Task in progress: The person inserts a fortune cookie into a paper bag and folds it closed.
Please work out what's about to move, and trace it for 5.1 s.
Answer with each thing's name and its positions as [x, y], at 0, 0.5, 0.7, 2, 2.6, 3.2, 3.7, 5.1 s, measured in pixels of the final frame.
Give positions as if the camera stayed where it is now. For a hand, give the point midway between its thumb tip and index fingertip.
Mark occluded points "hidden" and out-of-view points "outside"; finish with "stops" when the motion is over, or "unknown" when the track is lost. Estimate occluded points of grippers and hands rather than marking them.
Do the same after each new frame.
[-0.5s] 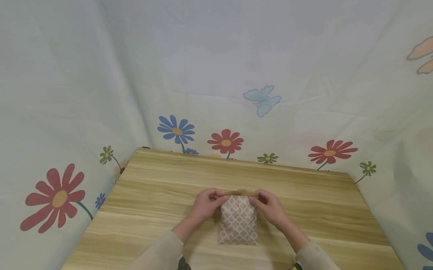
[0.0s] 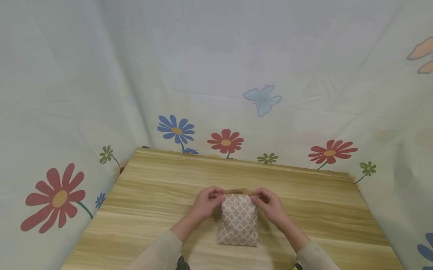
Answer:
patterned paper bag: [239, 219] [239, 220] [240, 220] [242, 226] [240, 227] [239, 228] [238, 229] [236, 223]
left hand: [221, 194] [223, 194] [223, 195] [229, 197] [228, 197] [233, 200] [233, 199] [228, 197]
right hand: [246, 195] [246, 194] [246, 196] [244, 197] [241, 203] [239, 203] [239, 203] [246, 203]

